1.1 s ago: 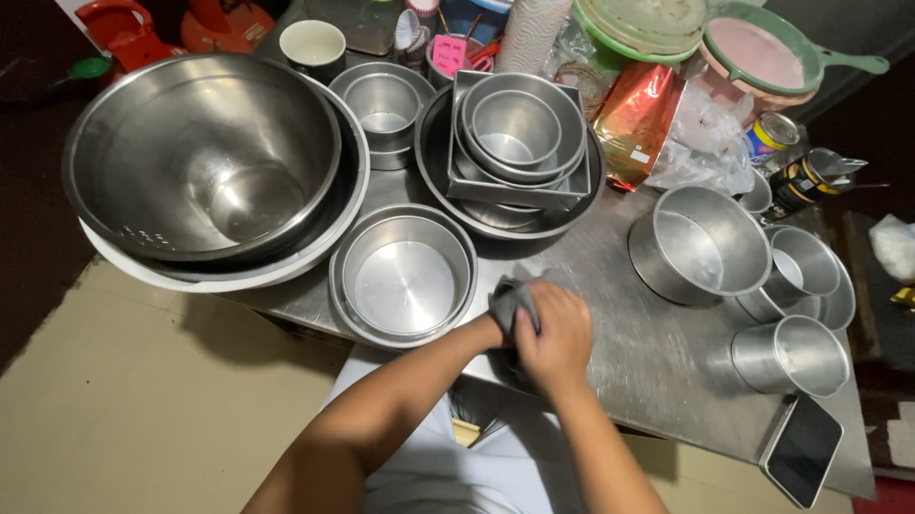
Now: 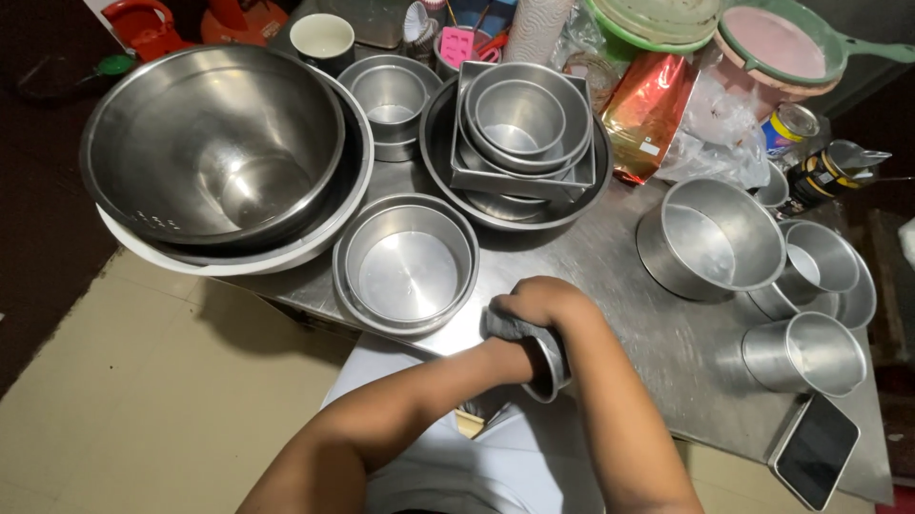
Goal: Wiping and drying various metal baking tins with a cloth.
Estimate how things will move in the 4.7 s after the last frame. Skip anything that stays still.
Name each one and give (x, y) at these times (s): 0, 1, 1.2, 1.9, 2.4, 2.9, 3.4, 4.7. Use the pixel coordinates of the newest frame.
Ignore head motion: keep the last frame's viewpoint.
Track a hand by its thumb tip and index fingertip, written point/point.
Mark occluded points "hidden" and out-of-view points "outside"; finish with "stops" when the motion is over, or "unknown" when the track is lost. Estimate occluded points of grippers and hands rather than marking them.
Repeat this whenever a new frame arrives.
small deep round metal baking tin: (543, 357) (529, 338) (520, 321) (524, 326) (538, 347) (537, 340) (539, 311) (535, 329)
gray cloth: (520, 326) (502, 296) (522, 279) (507, 284) (498, 298) (502, 275) (549, 294) (528, 269)
left hand: (552, 365)/(559, 352) (554, 352)/(567, 319) (546, 356)/(554, 325) (550, 339)/(559, 313) (546, 375)/(545, 352) (554, 355)/(567, 320) (545, 349)/(545, 329) (546, 349)/(547, 329)
right hand: (494, 303)/(516, 313) (517, 304)/(514, 287) (519, 337)/(523, 297) (518, 306)/(503, 271) (497, 310)/(508, 305) (508, 281)/(515, 273) (536, 343)/(549, 312) (539, 314)/(545, 285)

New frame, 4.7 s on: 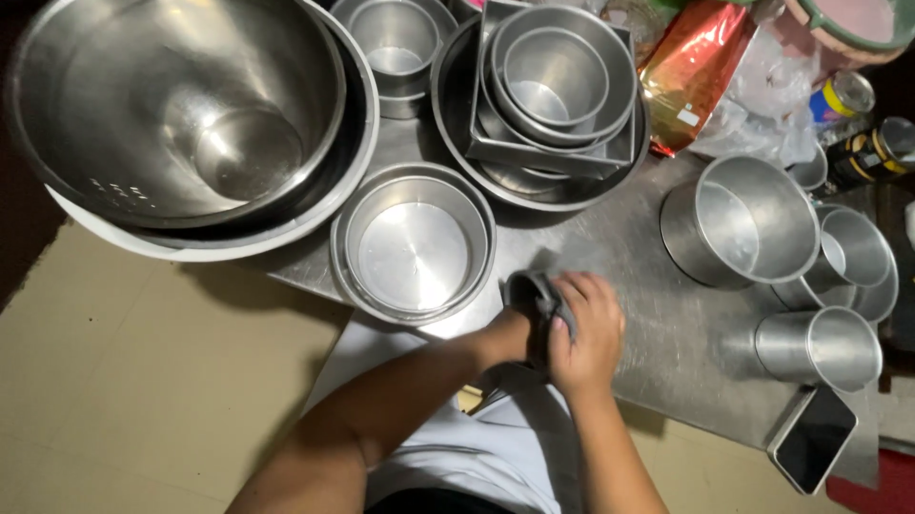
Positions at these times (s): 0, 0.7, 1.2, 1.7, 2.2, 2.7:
small deep round metal baking tin: (535, 311) (521, 289) (535, 330) (534, 321) (539, 331) (751, 252)
gray cloth: (555, 303) (572, 360) (646, 341) (646, 323) (720, 368) (720, 368)
left hand: (545, 334)/(547, 312) (533, 327)/(531, 307) (564, 367)/(573, 340) (530, 353)/(549, 339) (540, 389)/(557, 356) (551, 394)/(579, 355)
right hand: (549, 317)/(557, 284) (578, 308)/(568, 314) (663, 315)/(656, 293) (634, 291)/(661, 277) (535, 379)/(564, 329) (780, 282)/(804, 273)

